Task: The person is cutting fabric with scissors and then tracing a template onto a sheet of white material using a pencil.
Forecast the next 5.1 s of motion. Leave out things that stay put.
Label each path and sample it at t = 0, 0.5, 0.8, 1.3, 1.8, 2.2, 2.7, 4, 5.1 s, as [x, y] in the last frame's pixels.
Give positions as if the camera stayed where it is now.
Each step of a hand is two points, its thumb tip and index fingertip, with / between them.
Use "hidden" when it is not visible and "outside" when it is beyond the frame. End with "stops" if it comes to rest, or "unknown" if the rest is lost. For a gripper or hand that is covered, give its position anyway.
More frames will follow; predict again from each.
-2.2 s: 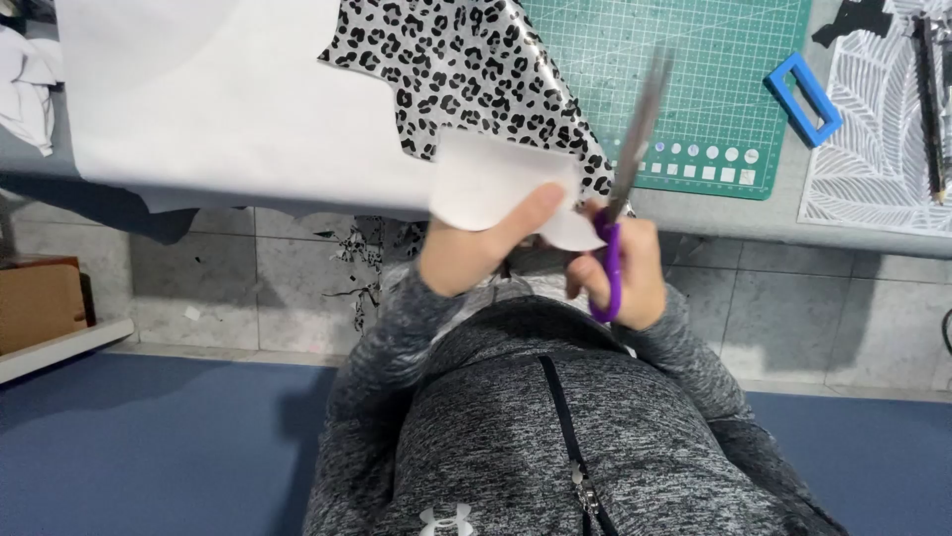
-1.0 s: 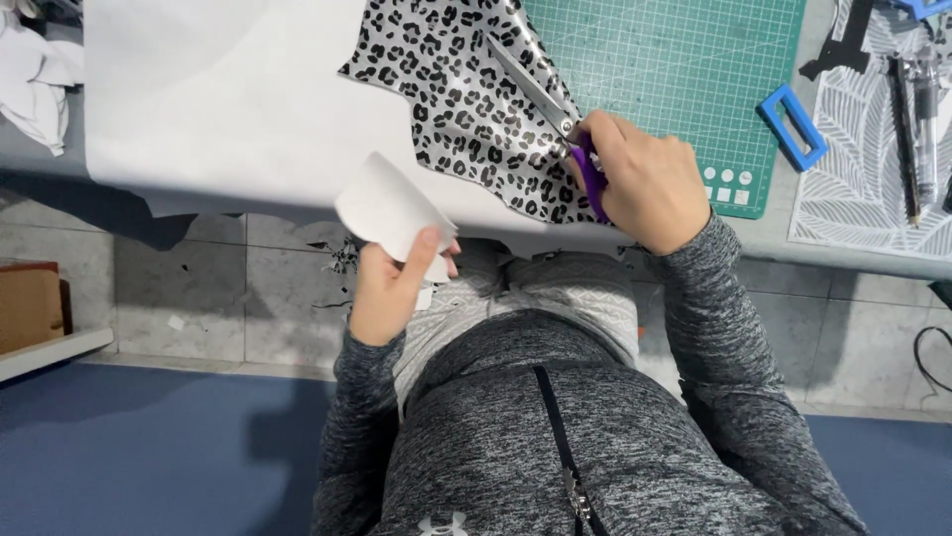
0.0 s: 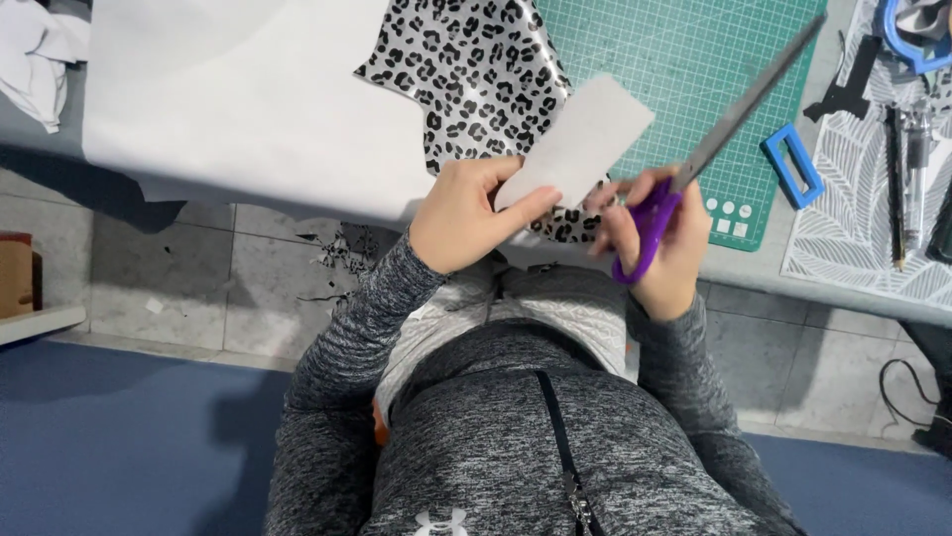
purple-handled scissors: [681, 182] [575, 247] [574, 241] [582, 241] [590, 238] [595, 238] [598, 232] [607, 232] [612, 224]
small white fabric piece: [580, 144] [583, 118] [592, 119] [600, 119] [616, 132] [621, 134] [625, 139] [623, 162] [625, 168]
left hand: [553, 199]/[544, 200] [556, 180]/[548, 180] [560, 182]/[554, 177] [565, 187]/[535, 193] [575, 196]/[556, 192] [574, 195]/[555, 194] [580, 190]/[571, 187] [578, 188]/[571, 177] [579, 178]/[581, 166]
right hand: [611, 203]/[639, 192] [547, 306]/[553, 282] [544, 300]/[553, 273] [546, 300]/[555, 274] [557, 301]/[556, 262] [557, 306]/[570, 274] [564, 298]/[573, 266] [581, 302]/[607, 275] [585, 290]/[612, 264]

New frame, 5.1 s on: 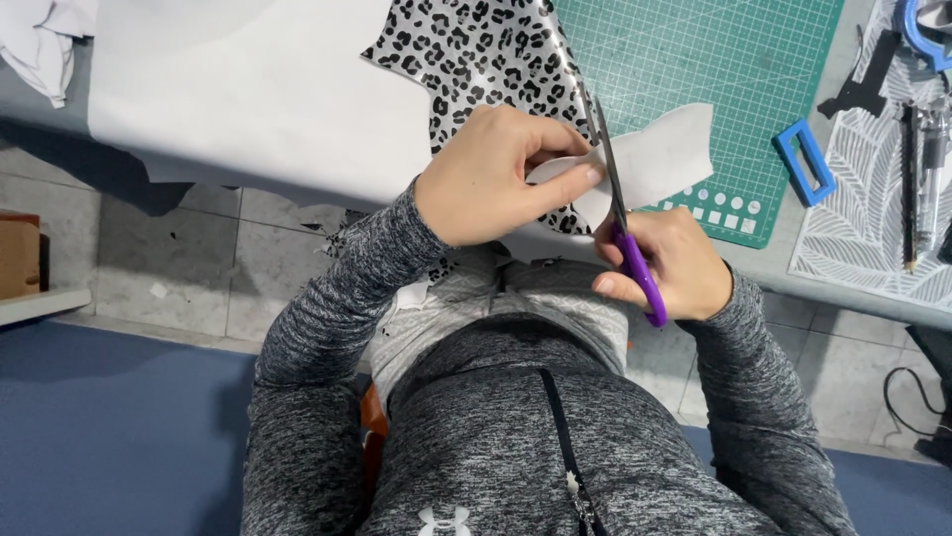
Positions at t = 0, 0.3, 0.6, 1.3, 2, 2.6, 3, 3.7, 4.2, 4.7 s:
purple-handled scissors: [620, 220] [619, 218] [615, 213] [606, 211] [605, 210] [605, 204] [605, 206] [604, 201] [627, 195] [631, 192]
small white fabric piece: [637, 164] [632, 157] [623, 157] [616, 160] [631, 143] [634, 131] [635, 130] [628, 124] [644, 129] [645, 131]
left hand: [589, 173]/[591, 160] [586, 169]/[586, 154] [585, 158]/[590, 149] [590, 179]/[597, 167] [598, 159]/[600, 151] [599, 160]/[599, 152] [599, 168]/[600, 160] [604, 139]/[592, 137] [622, 170]/[623, 143] [622, 172]/[624, 146]
right hand: [591, 288]/[619, 262] [590, 286]/[619, 260] [585, 286]/[613, 260] [572, 281]/[578, 253] [566, 274]/[570, 241] [565, 270]/[572, 247] [567, 270]/[559, 218] [559, 263]/[570, 244] [595, 276]/[569, 214] [601, 279]/[570, 220]

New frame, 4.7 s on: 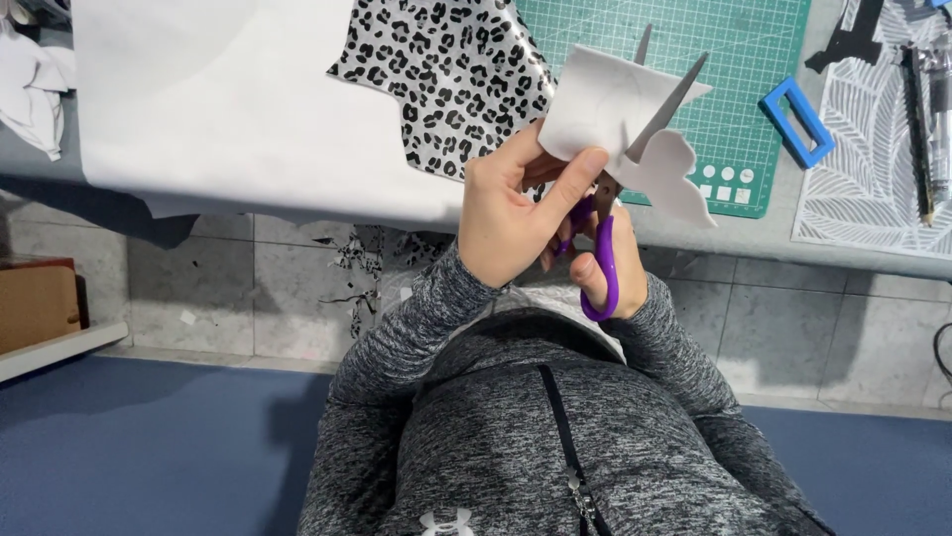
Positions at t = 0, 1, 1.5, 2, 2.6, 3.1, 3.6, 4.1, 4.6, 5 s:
purple-handled scissors: [610, 182] [607, 174] [609, 176] [619, 177] [605, 179] [614, 183] [618, 185] [622, 183] [629, 176] [620, 175]
small white fabric piece: [614, 119] [604, 124] [596, 117] [599, 125] [582, 135] [581, 144] [582, 150] [579, 147] [585, 125] [588, 103]
left hand: [595, 163]/[597, 136] [593, 141]/[590, 126] [586, 141]/[589, 121] [592, 152]/[595, 136] [587, 138]/[590, 117] [598, 146]/[594, 135] [598, 158]/[588, 159] [599, 160]/[587, 159] [586, 176]/[586, 129] [580, 142]/[590, 129]
right hand: [583, 272]/[557, 214] [577, 264]/[554, 223] [577, 263]/[580, 248] [592, 263]/[583, 238] [578, 266]/[564, 218] [589, 274]/[586, 243] [589, 271]/[584, 239] [588, 271]/[599, 244] [591, 260]/[603, 236] [568, 242]/[597, 231]

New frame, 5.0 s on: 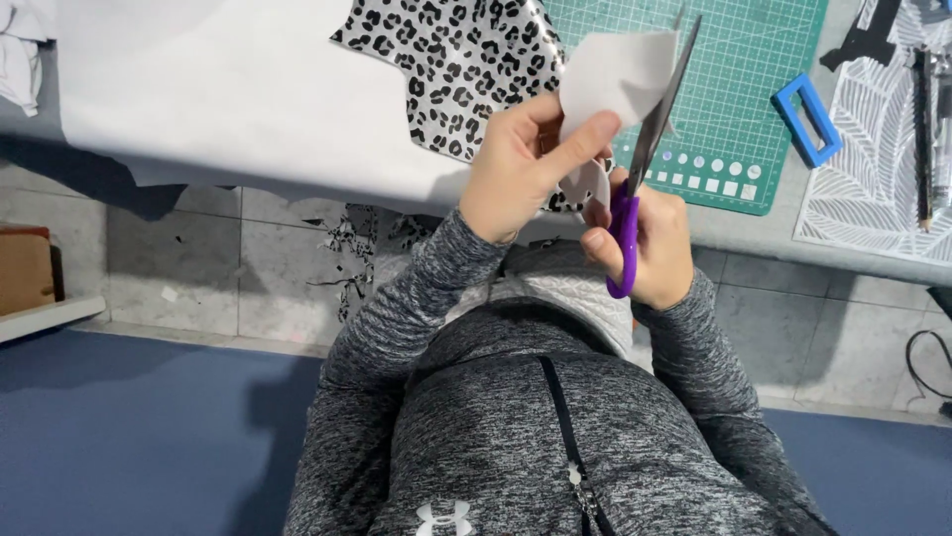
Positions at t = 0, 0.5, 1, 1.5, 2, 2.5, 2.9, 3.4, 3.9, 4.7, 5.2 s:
purple-handled scissors: [637, 167] [647, 175] [657, 175] [656, 176] [656, 164] [647, 158] [645, 157] [647, 155] [653, 161] [664, 173] [665, 175]
small white fabric piece: [610, 89] [617, 81] [628, 84] [626, 86] [645, 83] [639, 77] [638, 78] [636, 82] [631, 90] [622, 107] [619, 109]
left hand: [600, 130]/[609, 118] [593, 106]/[570, 128] [611, 103]/[588, 108] [609, 106]/[595, 110] [628, 106]/[612, 104] [620, 106]/[600, 96] [621, 106]/[605, 88] [621, 111]/[612, 90] [620, 116]/[598, 113] [614, 135]/[602, 134] [613, 138]/[600, 140]
right hand: [580, 233]/[608, 224] [632, 260]/[634, 225] [641, 274]/[666, 233] [637, 272]/[668, 236] [640, 270]/[633, 217] [620, 255]/[628, 228] [617, 249]/[615, 217] [618, 244]/[623, 221] [633, 252]/[644, 222] [642, 270]/[682, 238] [643, 268]/[680, 240]

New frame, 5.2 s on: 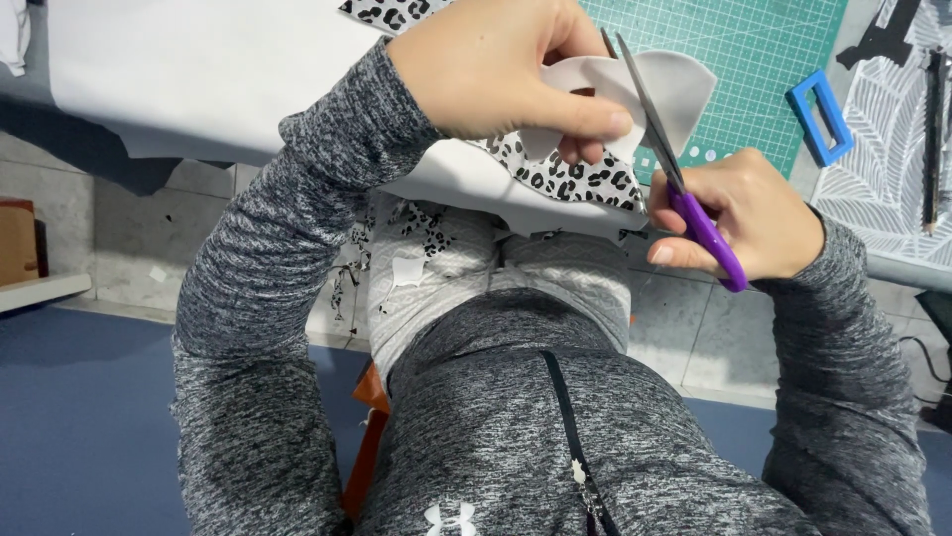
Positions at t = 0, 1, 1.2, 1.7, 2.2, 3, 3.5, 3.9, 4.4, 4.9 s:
purple-handled scissors: [669, 165] [656, 152] [642, 147] [632, 145] [631, 150] [634, 144] [639, 150] [645, 154] [647, 151] [636, 150]
small white fabric piece: [628, 95] [631, 112] [643, 111] [647, 102] [640, 108] [635, 116] [626, 126] [624, 132] [620, 143] [621, 146]
left hand: [621, 126]/[605, 128] [632, 106]/[617, 107] [628, 128]/[613, 132] [628, 110]/[624, 100] [626, 110]/[612, 110] [626, 95]/[618, 96] [623, 98]/[607, 97] [630, 94]/[626, 95] [629, 102]/[621, 99] [632, 103]/[624, 106]
right hand: [645, 261]/[682, 233] [633, 259]/[644, 218] [618, 249]/[604, 226] [603, 245]/[571, 207] [616, 248]/[573, 197] [608, 241]/[569, 188] [615, 245]/[611, 228] [610, 259]/[630, 236] [616, 255]/[626, 227] [589, 237]/[586, 220]

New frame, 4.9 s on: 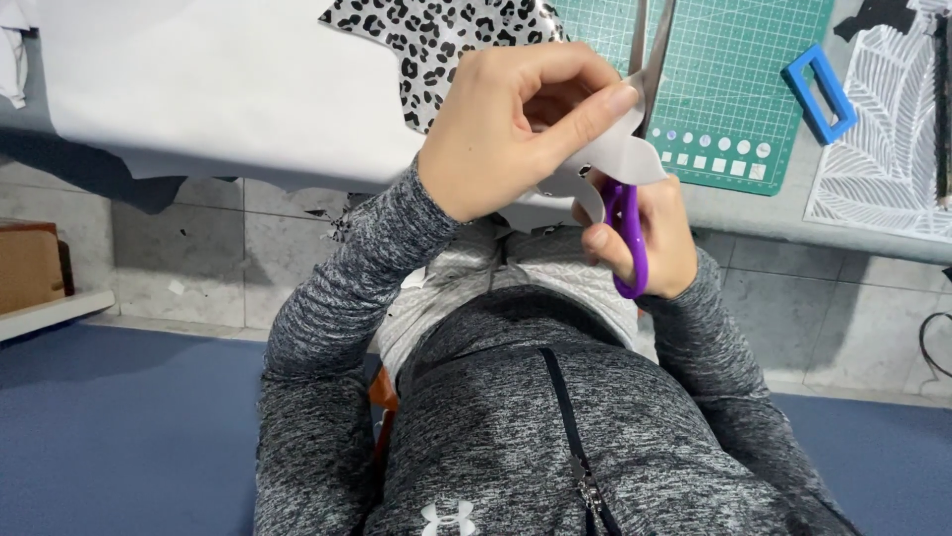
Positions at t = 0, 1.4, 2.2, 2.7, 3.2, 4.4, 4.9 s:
purple-handled scissors: [632, 149] [621, 98] [649, 224] [751, 157] [806, 126] [895, 105] [895, 105]
small white fabric piece: [614, 146] [473, 220] hidden hidden hidden hidden hidden
large leopard-print sheet with white backing: [306, 86] [306, 86] [306, 86] [306, 86] [306, 86] [456, 16] [535, 93]
left hand: [624, 103]/[617, 106] [439, 212]/[447, 197] unknown
right hand: [586, 236]/[586, 220] [595, 108]/[628, 109] [620, 259]/[633, 236] [717, 213]/[770, 162] [805, 199]/[833, 177] [781, 69]/[770, 73] [769, 166]/[800, 140]

